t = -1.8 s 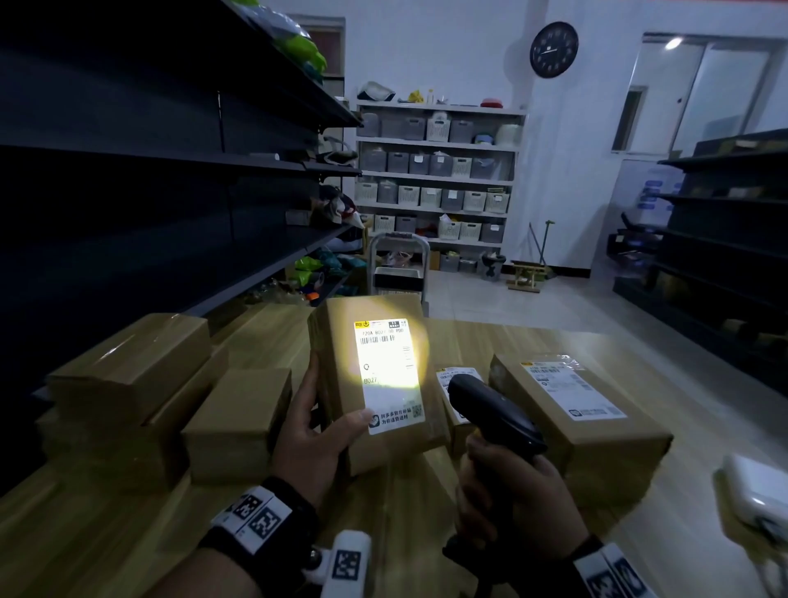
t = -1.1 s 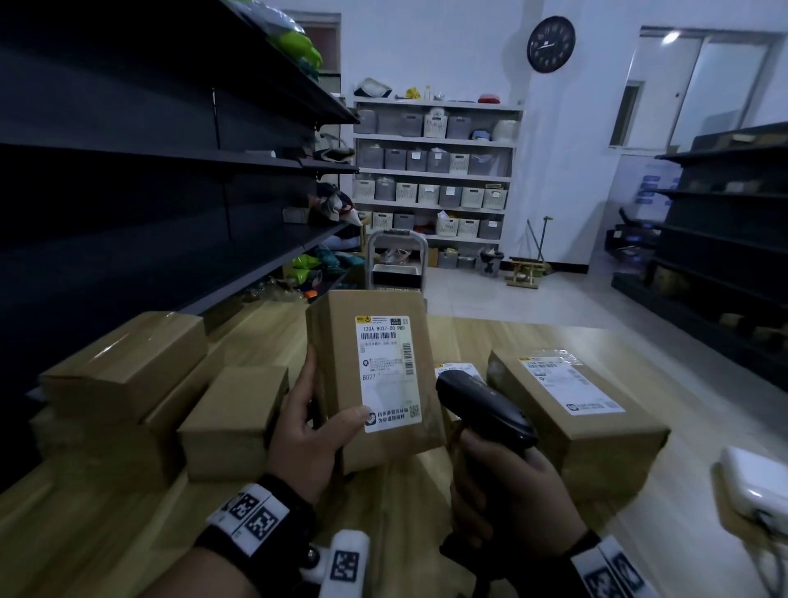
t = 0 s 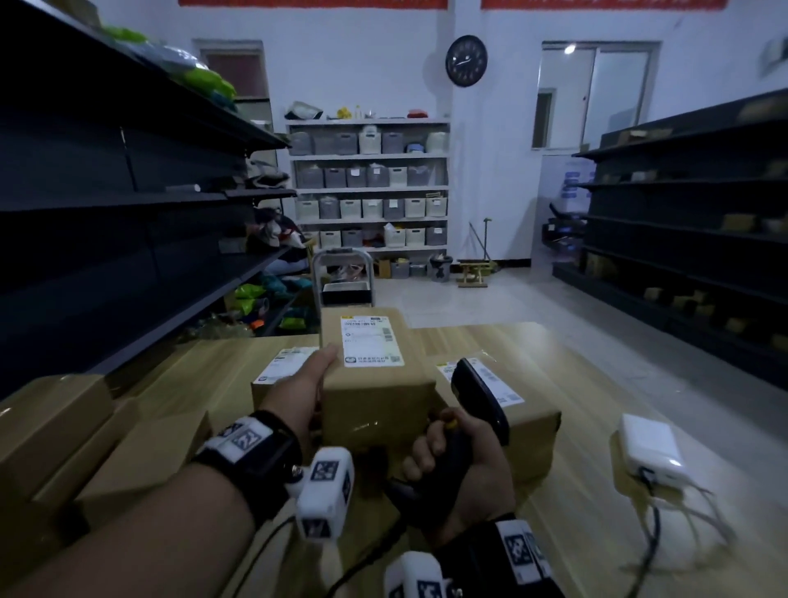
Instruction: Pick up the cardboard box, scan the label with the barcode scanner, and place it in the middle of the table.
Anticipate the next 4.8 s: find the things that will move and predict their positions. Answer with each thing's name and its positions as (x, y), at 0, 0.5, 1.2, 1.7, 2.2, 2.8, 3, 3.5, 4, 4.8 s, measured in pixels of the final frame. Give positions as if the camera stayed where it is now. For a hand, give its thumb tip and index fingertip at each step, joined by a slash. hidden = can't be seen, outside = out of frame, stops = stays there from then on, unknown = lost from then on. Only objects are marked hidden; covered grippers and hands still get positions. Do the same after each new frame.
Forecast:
black barcode scanner: (461, 444) (430, 456) (401, 466) (401, 470) (397, 469) (390, 471) (389, 469) (385, 470) (339, 466) (292, 469)
large cardboard box with label: (374, 376) (361, 375) (327, 378) stops
small cardboard box with loose flap: (145, 466) (145, 466) (145, 466) (212, 511) (185, 509) (261, 498) (263, 497) (216, 471) (179, 466) (196, 456)
left hand: (339, 345)/(342, 375) (317, 345)/(334, 383) (203, 410)/(190, 405) (246, 481)/(212, 472) (184, 453)/(187, 481) (204, 495)/(239, 479) (182, 450)/(236, 463) (197, 448)/(226, 436) (179, 446)/(205, 434) (207, 447)/(201, 429)
right hand: (449, 408)/(438, 429) (407, 423)/(399, 431) (378, 436)/(372, 446) (377, 434)/(374, 454) (374, 435)/(367, 448) (371, 435)/(343, 448) (373, 431)/(354, 444) (364, 436)/(359, 462) (312, 445)/(317, 471) (264, 479)/(269, 484)

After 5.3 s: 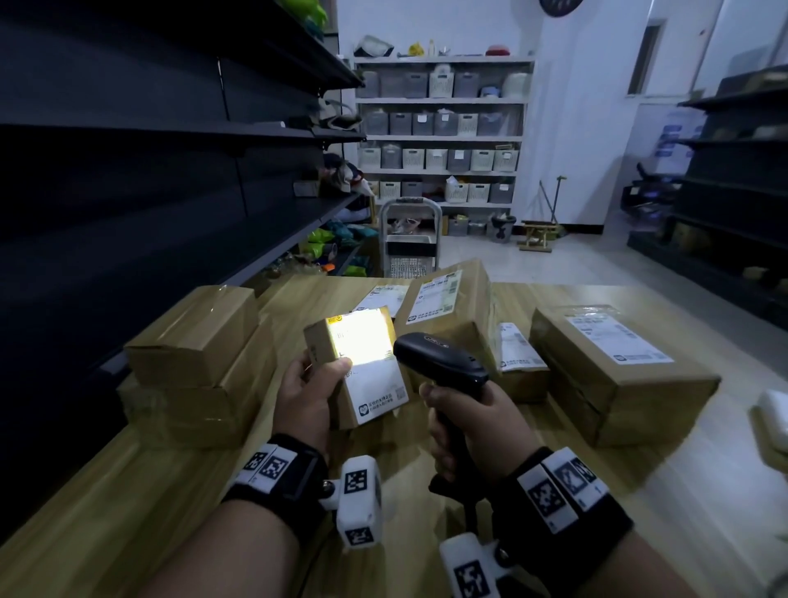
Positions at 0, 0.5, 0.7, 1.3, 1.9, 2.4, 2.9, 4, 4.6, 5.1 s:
black barcode scanner: (451, 392) (451, 392) (450, 393) (450, 395) (450, 394) (450, 393) (450, 393) (550, 369) (637, 374) (649, 374)
small cardboard box with loose flap: (358, 366) (357, 366) (358, 367) (357, 367) (357, 366) (350, 362) (351, 363) (393, 306) (539, 249) (533, 312)
left hand: (345, 358)/(336, 345) (349, 360)/(339, 345) (350, 362)/(341, 346) (347, 359)/(338, 344) (346, 358)/(333, 342) (340, 354)/(333, 341) (341, 354)/(334, 339) (372, 291)/(356, 291) (567, 203)/(497, 219) (548, 276)/(491, 271)
right hand: (421, 392)/(427, 405) (420, 395)/(430, 410) (420, 396)/(426, 405) (417, 395)/(427, 409) (417, 395)/(427, 411) (420, 396)/(420, 404) (419, 397)/(422, 408) (542, 335)/(531, 345) (671, 344)/(621, 346) (674, 343)/(623, 344)

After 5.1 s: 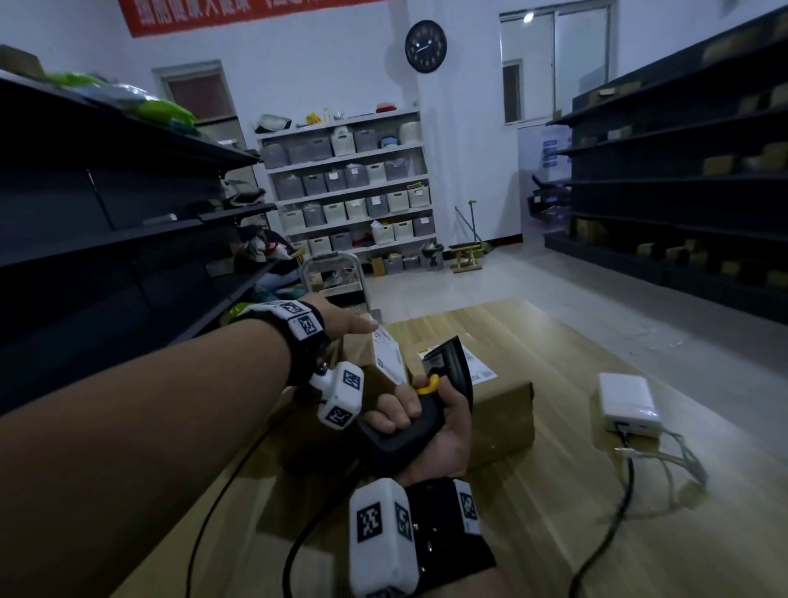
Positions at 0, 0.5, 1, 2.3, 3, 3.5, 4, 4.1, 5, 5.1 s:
black barcode scanner: (426, 409) (318, 449) (273, 493) (275, 483) (252, 481) (257, 486) stops
small narrow cardboard box: hidden hidden (49, 456) (198, 472) (188, 478) (188, 478) (190, 478) (188, 479) stops
left hand: (380, 326)/(339, 330) (228, 320)/(216, 345) (82, 445)/(5, 459) (157, 493)/(203, 468) (189, 492)/(165, 471) (189, 490)/(162, 472) (192, 492)/(168, 472) (191, 491)/(168, 472) (185, 490)/(148, 477) (185, 491)/(150, 477)
right hand: (429, 380)/(413, 384) (313, 404)/(298, 427) (238, 461)/(246, 478) (246, 466)/(232, 469) (218, 486)/(245, 515) (226, 504)/(236, 502) (223, 507)/(232, 507) (217, 510)/(235, 516) (224, 508)/(238, 503) (226, 506)/(239, 505)

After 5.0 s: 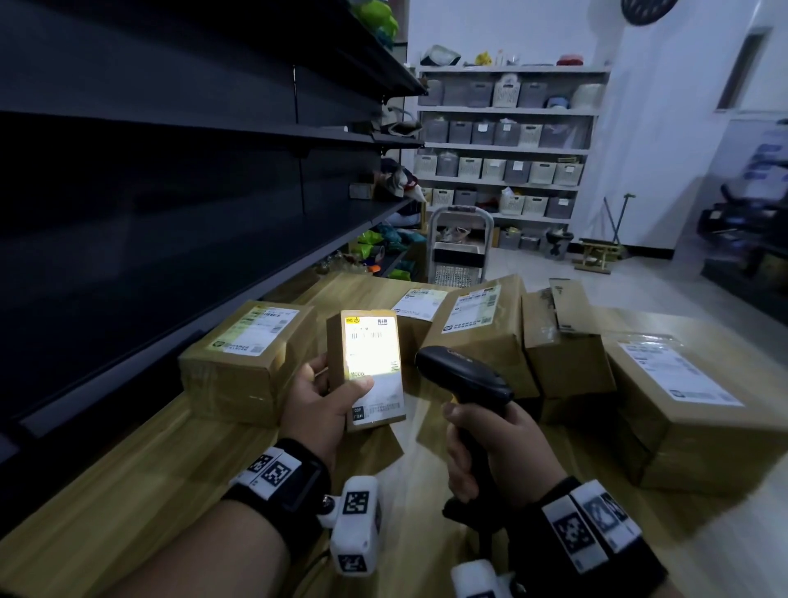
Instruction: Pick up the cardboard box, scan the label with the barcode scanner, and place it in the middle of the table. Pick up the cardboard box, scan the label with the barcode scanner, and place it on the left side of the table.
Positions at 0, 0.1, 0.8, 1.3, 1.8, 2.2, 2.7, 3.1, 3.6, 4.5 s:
black barcode scanner: (470, 413) (471, 414) (496, 407) (502, 415) (491, 412) (487, 412) (475, 414) (466, 421) (440, 440) (474, 416)
small narrow cardboard box: (367, 369) (367, 369) (369, 370) (386, 386) (388, 391) (407, 398) stops
medium taped cardboard box: (249, 360) (249, 360) (249, 360) (249, 360) (249, 360) (249, 360) (270, 364) (298, 388) (326, 412) (321, 340)
left hand: (370, 381)/(336, 356) (369, 381)/(336, 356) (363, 372)/(336, 356) (375, 382)/(350, 355) (369, 383)/(376, 370) (331, 326)/(321, 300) (272, 345)/(218, 355) (295, 369)/(246, 372) (310, 381)/(278, 381) (327, 366)/(258, 321)
right hand: (442, 416)/(440, 416) (443, 416)/(443, 418) (470, 385)/(469, 408) (482, 387)/(474, 385) (474, 381)/(461, 392) (465, 385)/(459, 397) (453, 384)/(449, 392) (444, 391)/(430, 398) (410, 413)/(387, 429) (451, 391)/(435, 393)

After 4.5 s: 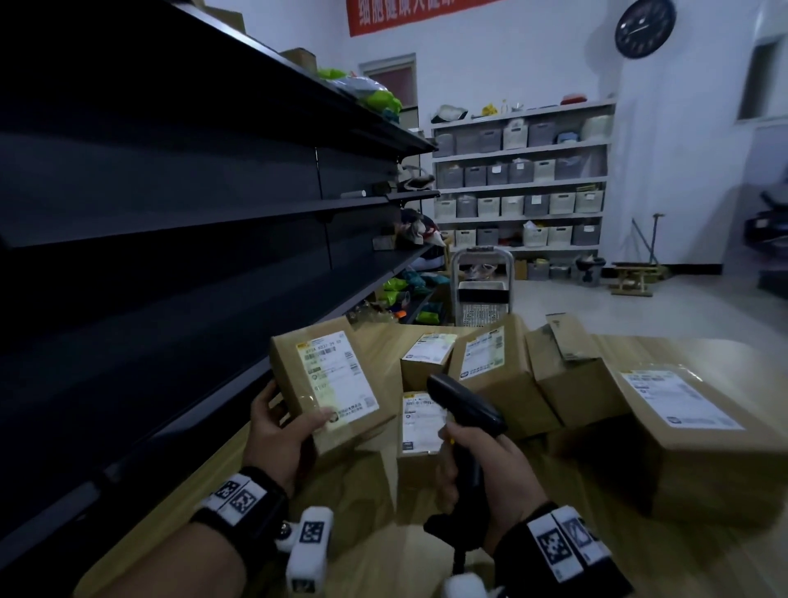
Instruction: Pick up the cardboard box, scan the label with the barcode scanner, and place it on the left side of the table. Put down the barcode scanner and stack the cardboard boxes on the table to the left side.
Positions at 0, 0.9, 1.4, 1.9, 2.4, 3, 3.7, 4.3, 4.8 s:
black barcode scanner: (467, 450) (440, 450) (443, 451) (441, 450) (439, 450) (459, 441) (463, 446) (475, 442) outside
medium taped cardboard box: (332, 390) (335, 393) (335, 393) (337, 394) (338, 395) (339, 399) (347, 405) (353, 410) (353, 410)
left hand: (339, 411)/(285, 375) (336, 425)/(294, 372) (333, 423)/(292, 370) (334, 423)/(296, 371) (332, 423)/(291, 372) (318, 405)/(304, 387) (306, 398)/(310, 393) (306, 397)/(293, 375) (606, 516)/(585, 473)
right hand: (440, 427)/(435, 432) (409, 455)/(408, 454) (415, 455)/(410, 459) (413, 458)/(400, 449) (410, 460)/(417, 471) (440, 426)/(432, 415) (442, 427)/(435, 429) (449, 422)/(466, 417) (761, 414)/(692, 434)

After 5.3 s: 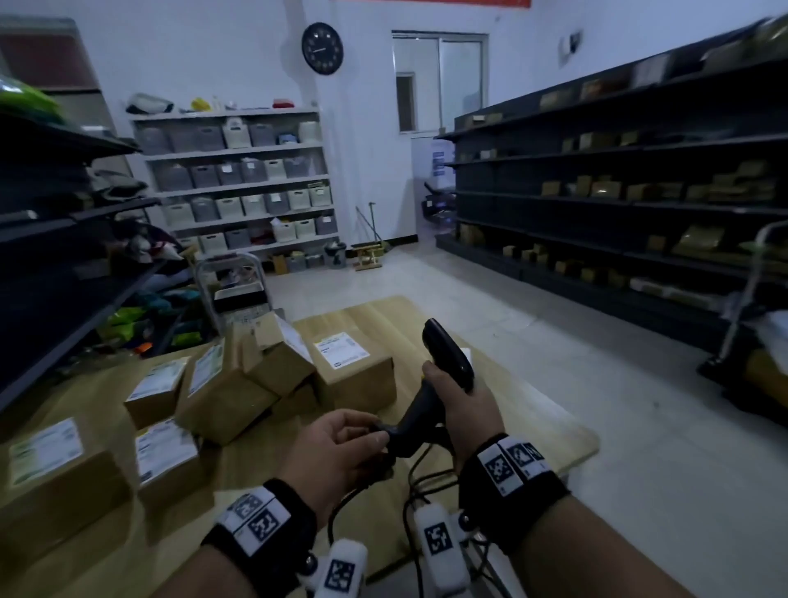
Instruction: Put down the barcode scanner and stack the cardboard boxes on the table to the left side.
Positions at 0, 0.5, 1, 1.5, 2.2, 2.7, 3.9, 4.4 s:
black barcode scanner: (431, 392) (502, 428) (502, 431) (489, 443) (489, 443) (489, 443) hidden hidden
medium taped cardboard box: (55, 481) (55, 481) (55, 481) (55, 481) (55, 481) (55, 481) (47, 477) outside
left hand: (382, 442)/(375, 433) (441, 465)/(432, 438) (454, 467)/(442, 441) (390, 419)/(384, 415) (137, 415)/(142, 429) (48, 458)/(42, 476) outside outside
right hand: (425, 367)/(435, 370) (492, 404)/(509, 416) (493, 409)/(518, 429) (497, 364)/(515, 384) (266, 362)/(272, 386) (203, 394)/(210, 425) (74, 398)/(116, 432) outside

